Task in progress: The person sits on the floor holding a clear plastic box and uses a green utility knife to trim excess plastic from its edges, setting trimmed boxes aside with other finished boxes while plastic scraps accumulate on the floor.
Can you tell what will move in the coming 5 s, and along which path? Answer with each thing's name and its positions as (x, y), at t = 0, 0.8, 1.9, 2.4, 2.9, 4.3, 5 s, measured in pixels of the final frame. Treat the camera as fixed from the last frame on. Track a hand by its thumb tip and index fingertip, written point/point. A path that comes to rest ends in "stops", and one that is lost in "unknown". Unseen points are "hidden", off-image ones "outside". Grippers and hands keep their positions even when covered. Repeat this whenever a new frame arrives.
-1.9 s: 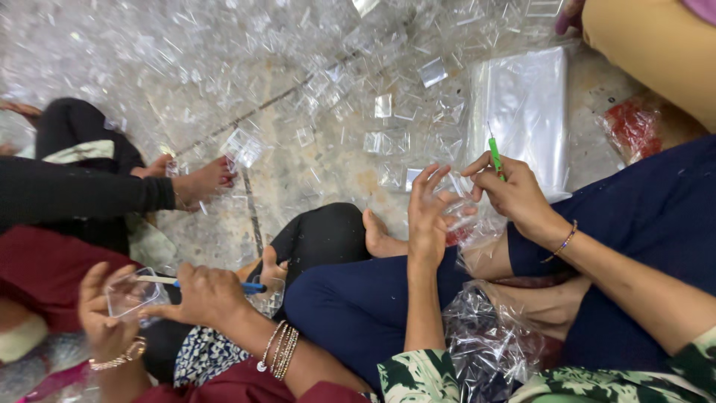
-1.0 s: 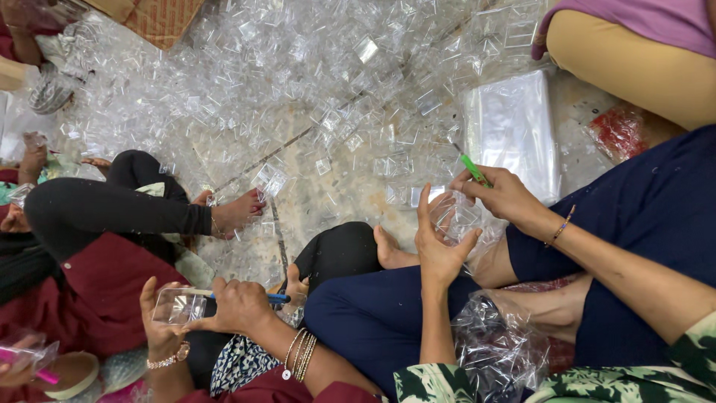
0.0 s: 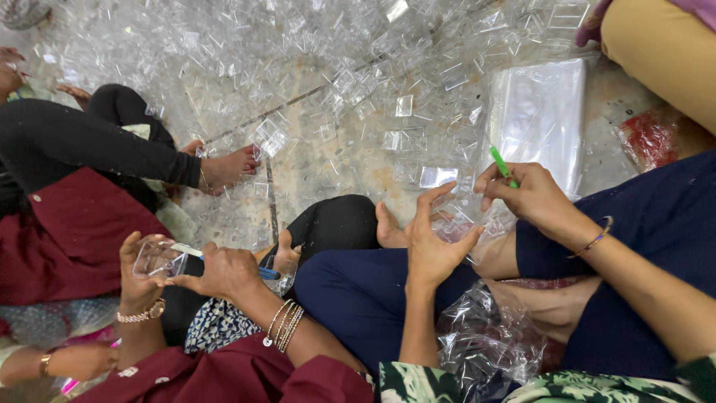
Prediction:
green utility knife: (502, 167) (460, 203) (515, 138) (495, 126) (505, 177) (525, 169) (519, 172)
clear plastic box: (456, 219) (403, 208) (546, 263) (550, 251) stops
clear plastic box: hidden hidden hidden hidden (454, 190) (466, 185) (471, 188)
left hand: (479, 227)/(448, 183) (421, 230)/(400, 178) (564, 271)/(562, 249) (473, 186)/(459, 167) (419, 180)/(450, 170) (432, 177)/(459, 171) (440, 173)/(469, 176)
right hand: (479, 183)/(476, 187) (464, 200)/(475, 211) (498, 150)/(500, 148) (479, 142)/(480, 136) (485, 186)/(479, 182) (481, 173)/(491, 158) (500, 166)/(505, 162)

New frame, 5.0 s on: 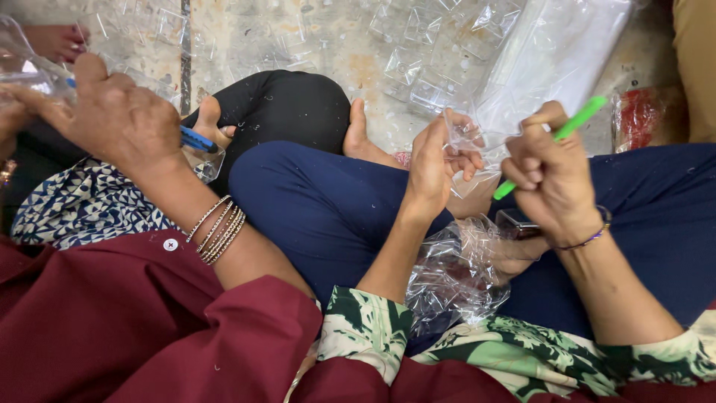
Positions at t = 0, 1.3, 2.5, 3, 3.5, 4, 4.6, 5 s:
green utility knife: (550, 146) (451, 192) (519, 156) (527, 145) (535, 154) (549, 152) (567, 137) (557, 140)
clear plastic box: (468, 143) (438, 163) (425, 150) (464, 165) (484, 163) (475, 166) (526, 176) (525, 185)
left hand: (439, 114)/(469, 127) (409, 130)/(425, 125) (407, 130)/(411, 122) (440, 129)/(459, 133) (423, 110)/(475, 123) (413, 112)/(463, 123) (485, 169)/(502, 142) (496, 192)/(506, 146)
right hand: (532, 130)/(536, 127) (456, 195)/(453, 199) (484, 159)/(484, 151) (492, 150)/(495, 139) (507, 135)/(507, 137) (502, 161)/(511, 152) (522, 149)/(524, 142) (512, 161)/(512, 154)

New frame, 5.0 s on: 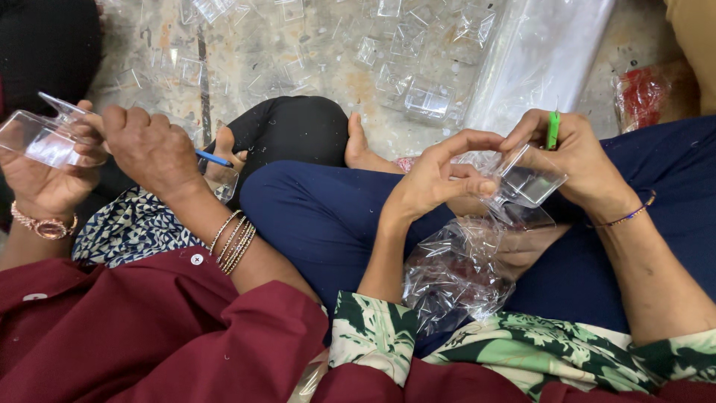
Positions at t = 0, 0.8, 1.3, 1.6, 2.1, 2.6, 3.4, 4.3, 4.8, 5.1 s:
green utility knife: (553, 129) (552, 127) (554, 128) (533, 142) (553, 129) (552, 102) (497, 148) (495, 153) (539, 116) (510, 150)
clear plastic box: (524, 177) (525, 175) (526, 178) (515, 189) (506, 177) (476, 163) (466, 166) (461, 166) (469, 172) (464, 172)
left hand: (491, 186)/(500, 140) (481, 180)/(501, 147) (489, 183)/(502, 160) (496, 168)/(490, 168) (477, 148)/(497, 127) (474, 136)/(483, 128) (454, 130)/(451, 134) (448, 128)/(448, 140) (456, 138)/(458, 151) (449, 136)/(453, 148)
right hand: (510, 155)/(509, 148) (513, 145)/(510, 146) (515, 148)/(512, 148) (498, 162)/(493, 164) (513, 144)/(519, 140) (543, 109)/(530, 96) (492, 153)/(491, 144) (494, 164)/(482, 154) (535, 124)/(541, 100) (499, 159)/(496, 132)

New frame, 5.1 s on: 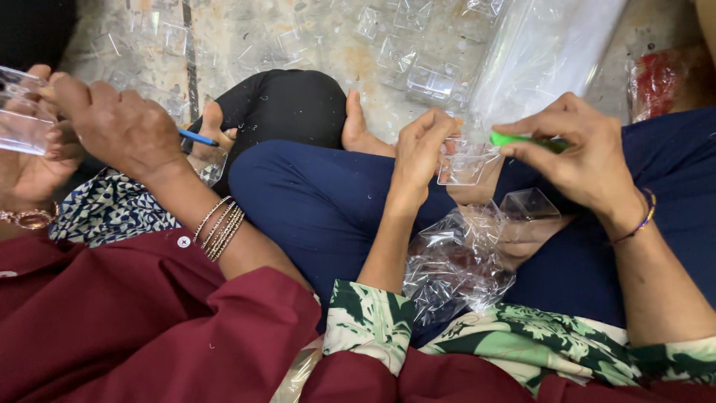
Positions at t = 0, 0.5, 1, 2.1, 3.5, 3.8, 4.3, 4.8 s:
green utility knife: (517, 141) (564, 86) (594, 110) (604, 177) (495, 92) (516, 91) (521, 108) (480, 114)
clear plastic box: (465, 161) (483, 169) (512, 153) (552, 222) hidden hidden hidden hidden
clear plastic box: hidden hidden hidden hidden (449, 74) (455, 66) (476, 108) (444, 142)
left hand: (452, 122)/(455, 136) (486, 140)/(496, 132) (517, 159)/(500, 105) (542, 238)/(557, 195) (433, 122)/(403, 88) (403, 109)/(414, 96) (428, 120)/(443, 108) (429, 146)/(426, 77)
right hand: (504, 150)/(503, 121) (561, 82)/(558, 71) (569, 92)/(559, 93) (565, 177)/(559, 165) (461, 74)/(468, 16) (487, 51)/(491, 34) (478, 104)/(505, 57) (455, 120)/(458, 63)

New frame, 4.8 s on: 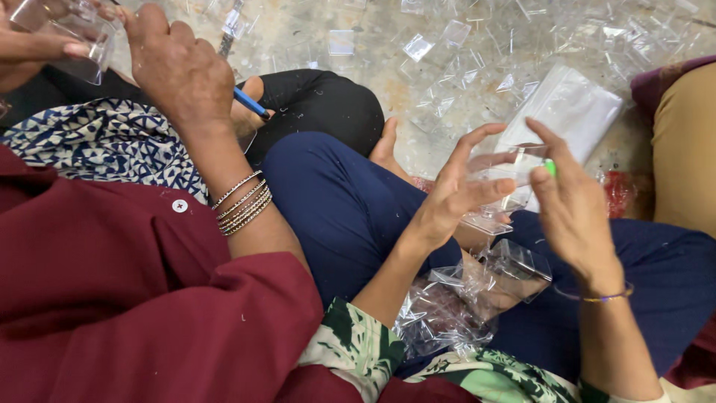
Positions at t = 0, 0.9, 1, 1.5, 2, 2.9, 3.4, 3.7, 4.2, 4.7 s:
green utility knife: (550, 170) (539, 222) (534, 222) (523, 214) (523, 214) (498, 223) (509, 240) (511, 237) (502, 250) (513, 284)
clear plastic box: (507, 185) (485, 183) (486, 181) (490, 176) (493, 177) (486, 188) (499, 199) (498, 198) (500, 204) (496, 196)
left hand: (500, 184)/(496, 128) (481, 159)/(474, 115) (484, 159)/(478, 117) (474, 150)/(483, 117) (462, 136)/(487, 115) (471, 151)/(488, 122) (492, 163)/(507, 128) (490, 158)/(509, 125) (508, 190)/(523, 144) (490, 179)/(500, 141)
right hand: (536, 168)/(536, 126) (535, 227)/(541, 208) (529, 229)/(533, 210) (529, 224)/(519, 200) (527, 217)/(527, 203) (503, 232)/(501, 220) (516, 242)/(506, 237) (519, 244)/(514, 234) (513, 254)/(508, 256) (522, 279)/(499, 275)

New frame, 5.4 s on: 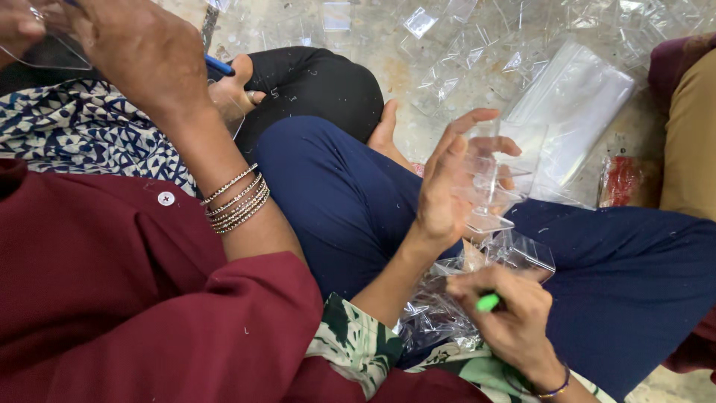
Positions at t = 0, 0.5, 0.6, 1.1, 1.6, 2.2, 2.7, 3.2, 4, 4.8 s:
green utility knife: (488, 301) (544, 244) (552, 235) (559, 216) (537, 229) (502, 231) (499, 218) (531, 231) (627, 219) (625, 222)
clear plastic box: (500, 174) (507, 185) (520, 185) (530, 182) (503, 183) (506, 187) (502, 178) (505, 182) (519, 205) (589, 170)
left hand: (454, 144)/(491, 118) (493, 165)/(500, 123) (511, 171)/(505, 129) (520, 173)/(519, 119) (513, 178)/(504, 114) (529, 202)/(530, 134) (522, 184)/(510, 113) (524, 184)/(509, 121) (524, 171)/(536, 141) (529, 233)/(550, 166)
right hand: (457, 286)/(463, 282) (526, 238)/(522, 226) (527, 235)/(548, 205) (574, 191)/(540, 165) (543, 240)/(530, 211) (519, 244)/(513, 226) (512, 227)/(507, 210) (536, 233)/(531, 216) (609, 226)/(602, 198) (639, 189)/(615, 192)

